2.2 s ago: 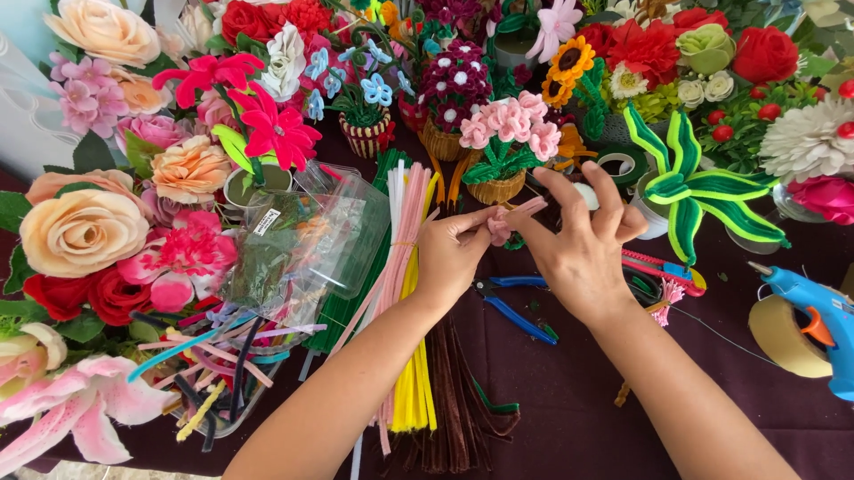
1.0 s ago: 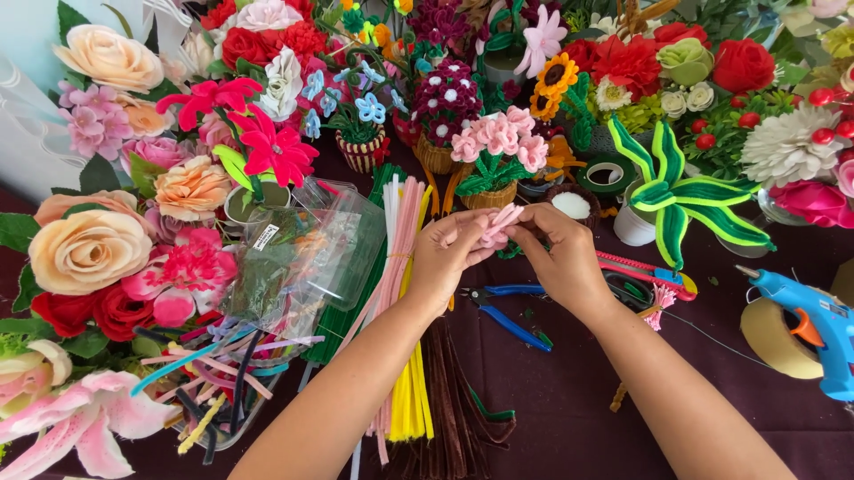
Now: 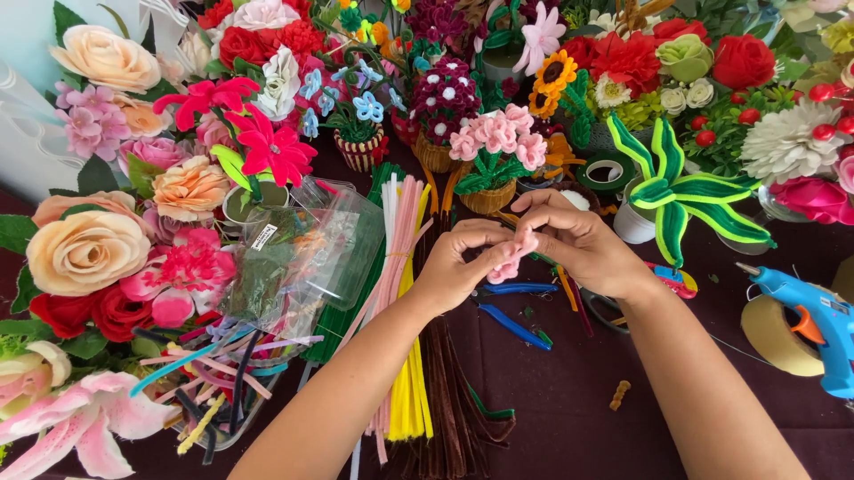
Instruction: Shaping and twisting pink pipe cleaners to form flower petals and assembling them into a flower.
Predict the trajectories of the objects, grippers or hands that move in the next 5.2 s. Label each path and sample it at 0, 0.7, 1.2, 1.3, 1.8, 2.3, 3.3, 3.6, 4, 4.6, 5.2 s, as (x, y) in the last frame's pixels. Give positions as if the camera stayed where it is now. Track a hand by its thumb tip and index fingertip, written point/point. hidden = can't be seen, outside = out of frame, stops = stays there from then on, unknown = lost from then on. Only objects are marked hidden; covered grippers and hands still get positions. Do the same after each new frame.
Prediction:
pink pipe cleaner flower: (507, 260) (499, 244) (512, 245) (511, 238) (482, 248) (494, 241) (496, 238) (487, 249) (489, 241) (497, 235) (495, 231)
left hand: (517, 247)/(524, 247) (494, 238)/(500, 239) (500, 228)/(501, 238) (503, 241)/(505, 242) (490, 240)/(490, 238) (493, 241)/(492, 243) (487, 225)/(483, 233) (503, 239)/(505, 230) (491, 233)/(494, 229) (488, 233)/(494, 232) (485, 233)/(493, 236)
right hand: (524, 238)/(514, 247) (523, 222)/(524, 215) (532, 241)/(534, 243) (527, 231)/(527, 234) (515, 213)/(508, 207) (516, 226)/(516, 228) (520, 222)/(519, 231) (525, 215)/(525, 226) (512, 226)/(505, 224) (515, 222)/(507, 229) (509, 227)/(511, 228)

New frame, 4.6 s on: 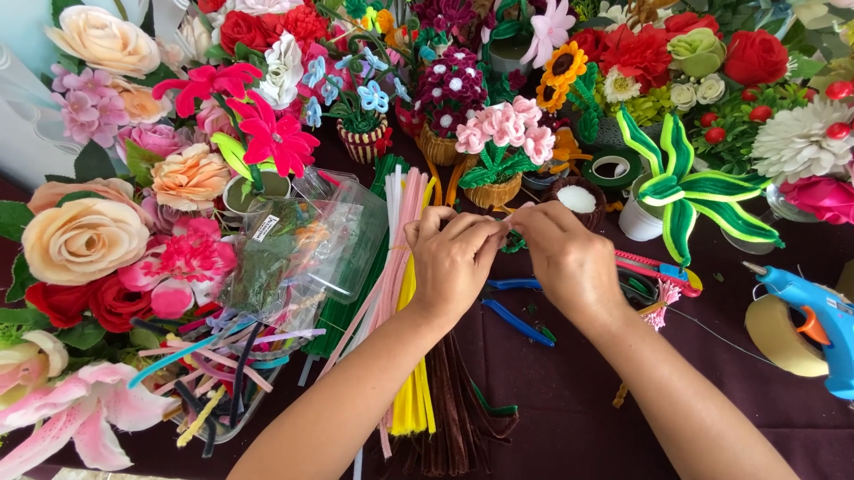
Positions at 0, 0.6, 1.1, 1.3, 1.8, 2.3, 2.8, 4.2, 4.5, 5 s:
pink pipe cleaner flower: (503, 229) (502, 226) (498, 228) (498, 227) (493, 215) (497, 219) (498, 220) (492, 224) stops
left hand: (494, 228)/(501, 227) (491, 228)/(499, 231) (483, 216)/(484, 194) (482, 214)/(484, 192) (480, 206)/(486, 189) (491, 222)/(500, 193) (504, 228)/(502, 198) (492, 229)/(495, 205) (491, 233)/(499, 205) (486, 230)/(489, 205)
right hand: (522, 217)/(514, 224) (516, 221)/(518, 223) (530, 210)/(530, 220) (537, 212)/(524, 214) (538, 223)/(519, 220) (538, 218)/(521, 218) (518, 216)/(515, 216) (521, 218)/(509, 218) (528, 212)/(520, 219) (522, 211)/(520, 215)

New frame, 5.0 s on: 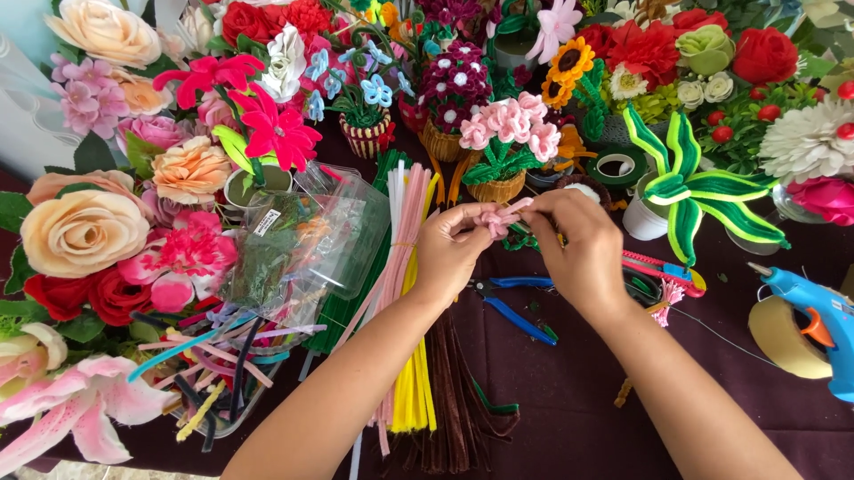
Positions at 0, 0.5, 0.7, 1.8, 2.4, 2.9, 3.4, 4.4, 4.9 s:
left hand: (490, 227)/(493, 201) (493, 226)/(501, 203) (496, 229)/(499, 204) (496, 228)/(506, 213) (497, 207)/(493, 193) (491, 220)/(500, 191) (501, 215)/(504, 192) (499, 212)/(508, 193) (486, 206)/(490, 186)
right hand: (527, 208)/(525, 212) (508, 224)/(510, 221) (499, 224)/(497, 221) (517, 220)/(515, 221) (535, 211)/(530, 205) (528, 210)/(523, 203) (520, 212)/(512, 209) (523, 216)/(521, 203) (505, 227)/(514, 208)

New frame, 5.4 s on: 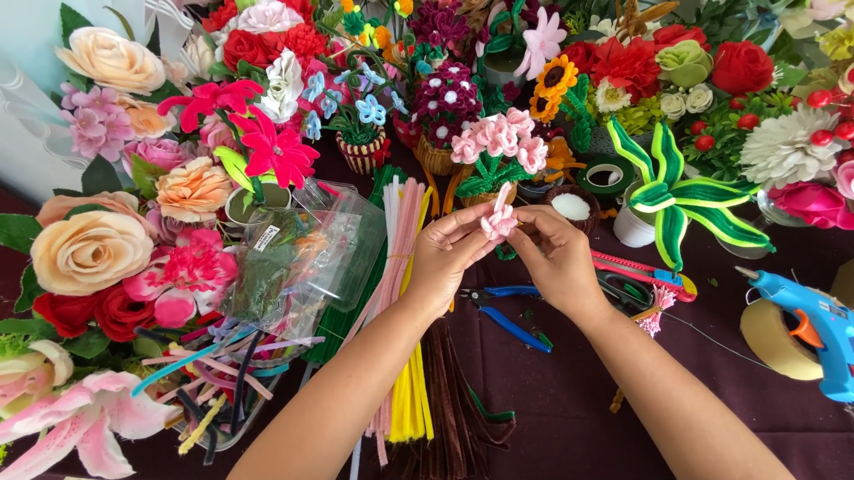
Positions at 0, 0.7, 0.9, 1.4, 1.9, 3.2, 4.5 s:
pink pipe cleaner flower: (499, 223) (502, 226) (499, 224) (503, 232) (500, 241) (494, 233) (486, 242)
left hand: (495, 231)/(492, 201) (489, 227)/(489, 200) (493, 229)/(490, 199) (492, 222)/(495, 210) (498, 229)/(503, 221) (484, 227)/(491, 219) (492, 233)/(493, 209)
right hand: (506, 228)/(507, 214) (497, 237)/(506, 208) (503, 228)/(513, 200) (500, 235)/(507, 207) (492, 246)/(493, 219) (504, 238)/(505, 233) (528, 219)/(524, 224)

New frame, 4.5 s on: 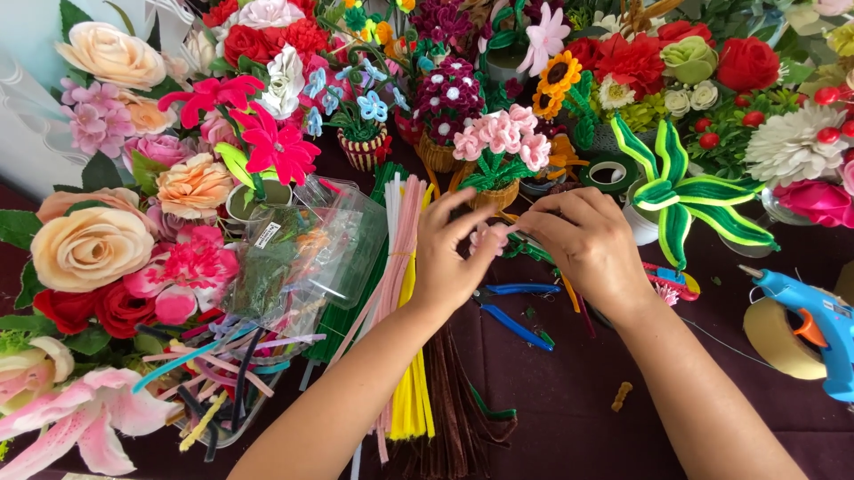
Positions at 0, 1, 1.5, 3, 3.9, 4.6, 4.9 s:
pink pipe cleaner flower: (487, 240) (489, 263) (485, 257) (488, 252) (483, 249) (490, 236) (491, 232)
left hand: (493, 231)/(495, 207) (504, 239)/(507, 232) (499, 239)/(501, 232) (498, 240)/(500, 238) (496, 242)/(496, 239) (489, 223)/(495, 215) (475, 211)/(473, 201)
right hand: (530, 217)/(525, 223) (522, 218)/(518, 221) (527, 213)/(522, 211) (514, 224)/(516, 225) (516, 223)/(516, 226) (514, 223)/(515, 222) (520, 216)/(520, 215)

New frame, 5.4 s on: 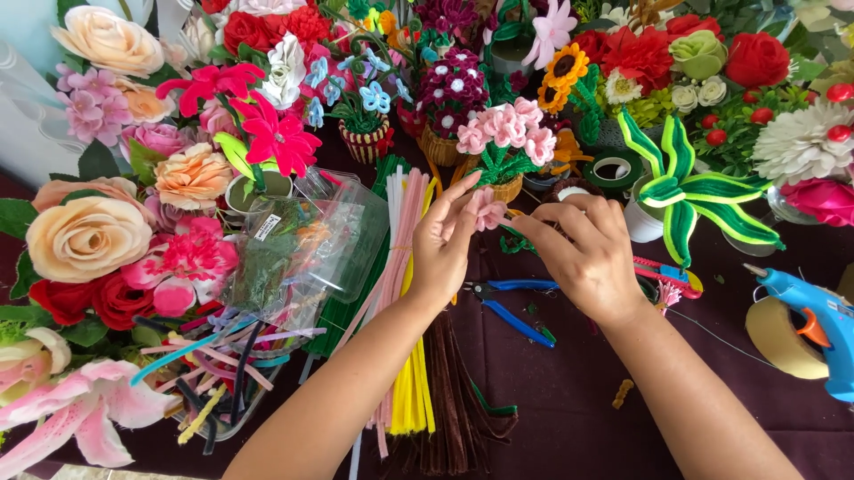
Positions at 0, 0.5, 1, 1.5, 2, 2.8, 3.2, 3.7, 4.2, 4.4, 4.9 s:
pink pipe cleaner flower: (486, 211) (491, 222) (499, 223) (495, 220) (497, 219) (504, 223) (499, 223) stops
left hand: (472, 204)/(475, 171) (505, 228)/(509, 208) (502, 226)/(502, 213) (484, 218)/(492, 189) (487, 220)/(495, 186) (499, 225)/(504, 198) (488, 227)/(493, 202) (496, 229)/(501, 204) (491, 230)/(500, 208) (497, 230)/(506, 207) (489, 228)/(500, 210)
right hand: (534, 216)/(516, 219) (531, 212)/(525, 217) (516, 212)/(511, 212) (528, 210)/(526, 210) (527, 211)/(523, 217) (506, 213)/(502, 213) (527, 210)/(520, 205) (505, 217)/(497, 219) (516, 222)/(512, 227) (511, 226)/(508, 227) (506, 223)/(508, 225)

